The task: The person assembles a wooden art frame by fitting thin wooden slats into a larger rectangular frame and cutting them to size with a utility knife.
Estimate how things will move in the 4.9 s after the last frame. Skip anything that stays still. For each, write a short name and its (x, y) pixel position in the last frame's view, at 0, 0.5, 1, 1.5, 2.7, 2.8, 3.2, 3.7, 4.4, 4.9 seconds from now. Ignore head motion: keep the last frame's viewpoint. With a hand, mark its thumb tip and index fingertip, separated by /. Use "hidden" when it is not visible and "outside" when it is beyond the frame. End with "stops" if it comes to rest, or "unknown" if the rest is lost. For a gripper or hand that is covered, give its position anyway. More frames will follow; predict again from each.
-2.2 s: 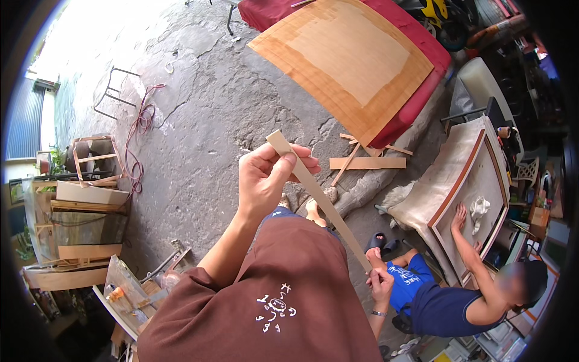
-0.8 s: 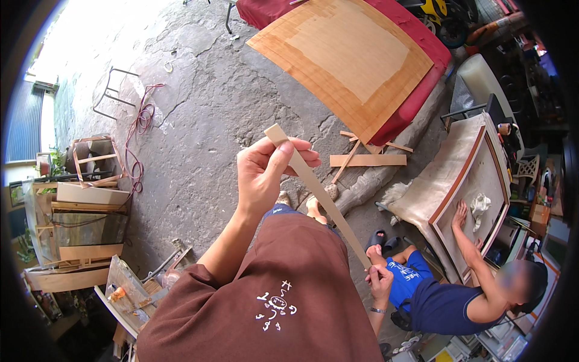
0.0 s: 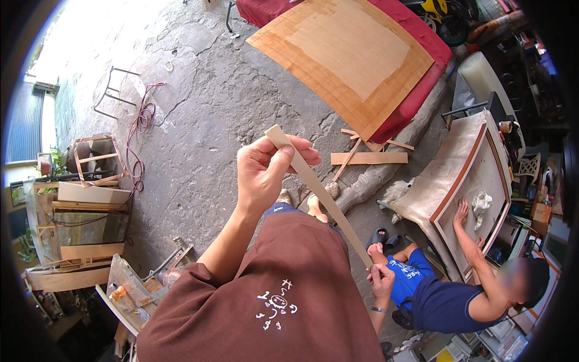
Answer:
thin pale wooden slat: (324, 198) (325, 198) (327, 197) (333, 198) (333, 203) (333, 203) (334, 203) (337, 205) (341, 205) (371, 189)
left hand: (290, 144)/(304, 142) (291, 146)/(306, 143) (291, 144)/(307, 143) (301, 147)/(317, 145) (303, 151)/(320, 150) (305, 152)/(322, 151) (306, 153)/(323, 152) (312, 159)/(329, 156) (323, 160)/(335, 155) (366, 173)/(380, 157)
right hand: (373, 265)/(368, 271) (374, 265)/(369, 272) (375, 265)/(370, 272) (376, 266)/(372, 272) (377, 267)/(372, 273) (377, 267)/(372, 273) (377, 268)/(372, 273) (376, 269)/(370, 275) (376, 271)/(370, 276) (397, 220)/(406, 214)

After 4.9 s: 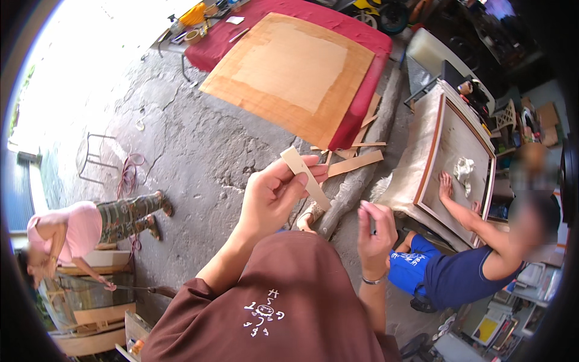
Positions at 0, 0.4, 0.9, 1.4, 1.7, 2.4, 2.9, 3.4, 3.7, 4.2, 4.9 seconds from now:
thin pale wooden slat: (313, 187) (348, 192) (388, 162) (398, 158) (391, 145) (373, 150) (399, 153) (411, 173) (432, 163) (435, 149) (432, 135)
left hand: (302, 174)/(314, 157) (343, 190)/(356, 165) (376, 180)/(393, 153) (391, 149)/(397, 134) (386, 118)/(390, 114) (386, 100)/(384, 106) (405, 100)/(402, 113) (416, 123)/(414, 123) (442, 147)/(443, 139) (442, 153)/(438, 151) (437, 129)/(436, 127)
right hand: (360, 210)/(366, 201) (353, 188)/(363, 175) (393, 170)/(399, 165) (439, 162)/(437, 169) (416, 168)/(420, 160) (361, 215)/(350, 217) (392, 213)/(386, 217) (399, 225)/(405, 223) (412, 216)/(414, 216) (429, 187)/(429, 189) (432, 172)/(432, 174)

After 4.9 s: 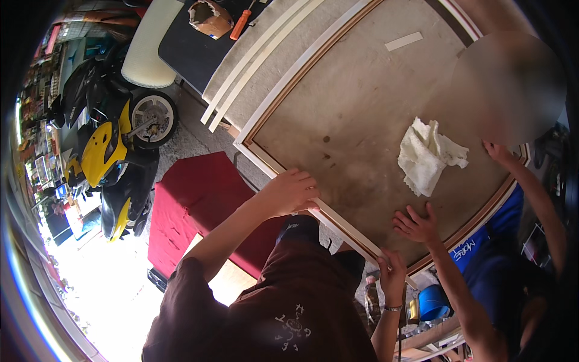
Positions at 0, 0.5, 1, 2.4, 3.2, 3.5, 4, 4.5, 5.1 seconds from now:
thin pale wooden slat: (326, 209) (317, 207) (317, 207) (337, 225) (349, 227) (350, 230) stops
left hand: (317, 210)/(312, 197) (306, 202)/(303, 189) (303, 201)/(299, 188) (293, 189)/(296, 180) (291, 178)/(293, 170) (290, 172)/(291, 165) (286, 174)/(284, 164) stops
right hand: (379, 259)/(382, 251) (375, 256)/(377, 247) (376, 256)/(377, 248) (389, 272)/(394, 264) (397, 273)/(399, 267) (394, 272)/(395, 266) (394, 273)/(396, 267) (394, 274)/(396, 270) (399, 278)/(398, 275)

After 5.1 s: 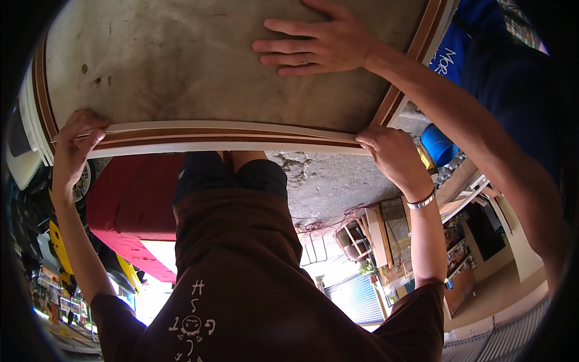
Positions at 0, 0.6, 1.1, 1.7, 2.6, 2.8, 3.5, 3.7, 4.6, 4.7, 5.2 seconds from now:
thin pale wooden slat: (222, 126) (218, 130) (202, 130) (181, 131) (139, 133) (137, 132) (118, 135) stops
left hand: (102, 133)/(101, 126) (103, 137)/(105, 129) (107, 137)/(108, 129) (110, 139)/(111, 129) (115, 135)/(115, 130) (116, 134)/(118, 129) (78, 141)/(77, 138) (76, 141)/(75, 138) (75, 161)/(69, 138) stops
right hand: (368, 144)/(364, 141) (363, 139)/(357, 135) (313, 137)/(309, 131) (259, 134)/(255, 128) (158, 130)/(156, 126) (147, 131)/(146, 126) stops

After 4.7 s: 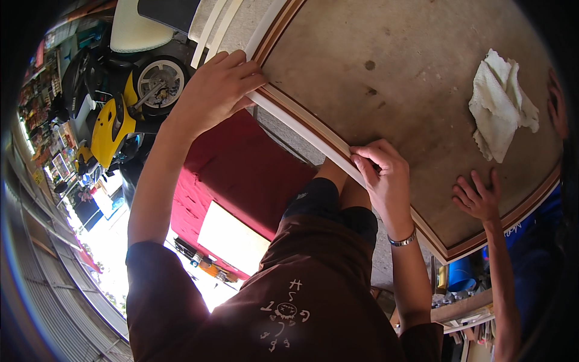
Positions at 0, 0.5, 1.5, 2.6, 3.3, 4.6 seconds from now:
thin pale wooden slat: (333, 138) (335, 138) (345, 147) (369, 169) (384, 178) (370, 162)
left hand: (246, 103)/(264, 80) (245, 101)/(266, 82) (257, 98)/(240, 44) (249, 97)/(266, 84) (254, 89)/(263, 72) (272, 90)/(276, 71)
right hand: (357, 155)/(356, 151) (357, 156)/(356, 151) (256, 108)/(258, 84) (400, 209)/(407, 199) (437, 247)/(444, 240) (299, 124)/(307, 114)

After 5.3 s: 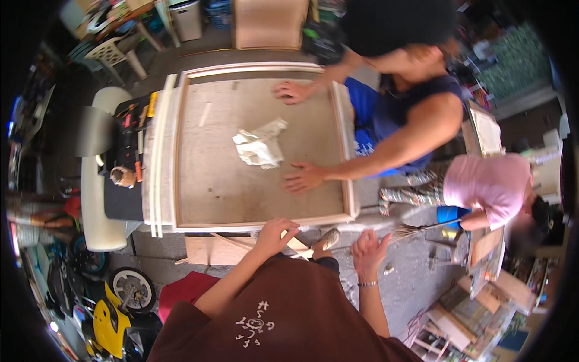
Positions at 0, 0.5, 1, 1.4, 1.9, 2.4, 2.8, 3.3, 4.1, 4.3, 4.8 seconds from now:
left hand: (296, 232)/(298, 227) (433, 238)/(430, 225) (452, 191)/(460, 202) (484, 149)/(477, 134) (445, 92)/(431, 80) (432, 39)/(415, 29) (359, 17)/(351, 20) (295, 50)/(295, 51) (242, 78)/(241, 81) (233, 83)/(232, 85) (225, 85)/(222, 87)
right hand: (391, 234)/(369, 234) (468, 230)/(460, 208) (482, 237)/(473, 203) (499, 160)/(486, 135) (454, 90)/(433, 78) (433, 33)/(415, 23) (384, 9)/(375, 12) outside (195, 39)/(199, 39) (183, 60)/(186, 60) (190, 119)/(185, 127)

